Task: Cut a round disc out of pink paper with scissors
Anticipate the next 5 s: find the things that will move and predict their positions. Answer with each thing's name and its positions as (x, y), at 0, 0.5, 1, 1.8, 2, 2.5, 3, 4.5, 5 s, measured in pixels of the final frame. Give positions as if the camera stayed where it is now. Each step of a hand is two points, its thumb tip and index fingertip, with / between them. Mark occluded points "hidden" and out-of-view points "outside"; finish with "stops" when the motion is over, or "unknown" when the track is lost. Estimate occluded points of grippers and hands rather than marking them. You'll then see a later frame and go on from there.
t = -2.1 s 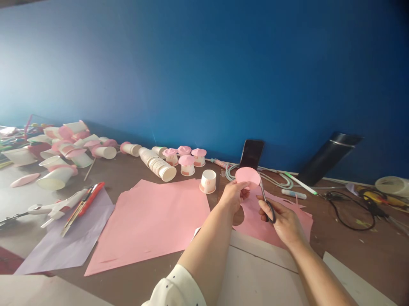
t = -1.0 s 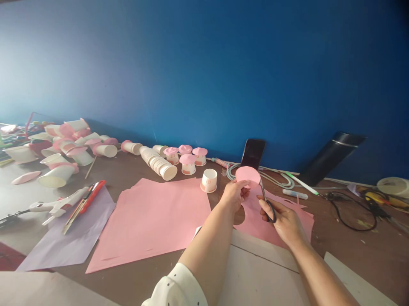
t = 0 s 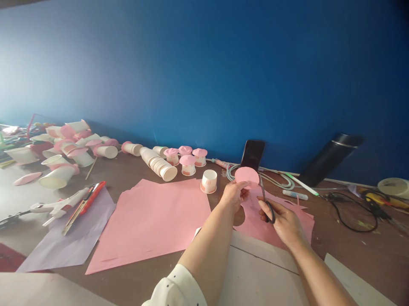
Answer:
right hand: (258, 200)/(256, 200) (258, 201)/(256, 201) (262, 198)/(259, 198) (254, 201)/(250, 201) (253, 203)/(248, 203) (251, 204)/(248, 211) (251, 204)/(252, 213) (251, 204)/(250, 211) (250, 204)/(248, 208)

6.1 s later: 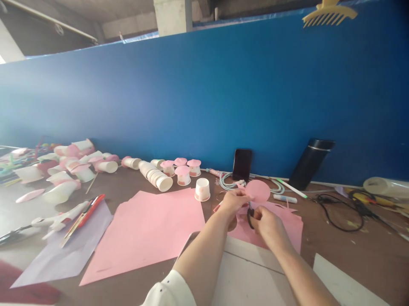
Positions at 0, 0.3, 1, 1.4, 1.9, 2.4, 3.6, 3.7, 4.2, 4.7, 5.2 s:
pink paper disc: (258, 191) (255, 191) (250, 195) (249, 194) (244, 187) (238, 186) (238, 187) (238, 188) (239, 188) (239, 188) (238, 194)
white glue stick: (285, 199) (285, 199) (285, 199) (283, 198) (283, 196) (269, 182) (299, 192) (301, 192) (300, 193) (272, 198) (267, 197)
left hand: (258, 196)/(249, 198) (253, 197)/(247, 198) (246, 203)/(244, 202) (245, 201)/(246, 202) (243, 193)/(242, 197) (236, 192)/(226, 184) (235, 193)/(237, 189) (236, 193)/(237, 189) (237, 193)/(239, 189) (236, 193)/(238, 189) (235, 197)/(237, 194)
right hand: (245, 215)/(255, 222) (244, 215)/(249, 218) (270, 208)/(267, 209) (285, 194)/(280, 194) (289, 200)/(280, 197) (267, 178)/(274, 170) (302, 185)/(292, 178) (304, 186)/(293, 177) (311, 189)/(302, 175) (277, 190)/(262, 184) (265, 192)/(259, 187)

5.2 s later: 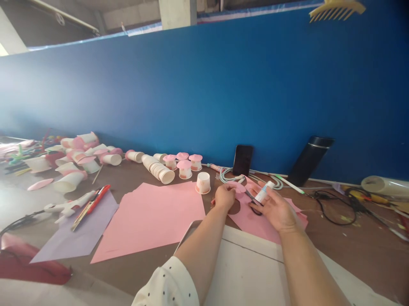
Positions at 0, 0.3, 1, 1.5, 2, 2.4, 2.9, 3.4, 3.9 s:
pink paper disc: (237, 188) (237, 190) (239, 198) (239, 201) (234, 197) (238, 201) stops
white glue stick: (265, 191) (272, 190) (267, 193) (263, 194) (254, 193) (259, 191) (261, 190) (260, 189) (250, 192)
pink paper sheet with cutouts: (267, 218) (275, 216) (278, 217) stops
left hand: (234, 191)/(237, 188) (234, 193)/(236, 190) (236, 205)/(239, 198) (237, 200)/(240, 200) (231, 198)/(232, 200) (234, 195)/(233, 199) (236, 194)/(233, 199) (236, 194)/(234, 197) (233, 196)/(234, 195)

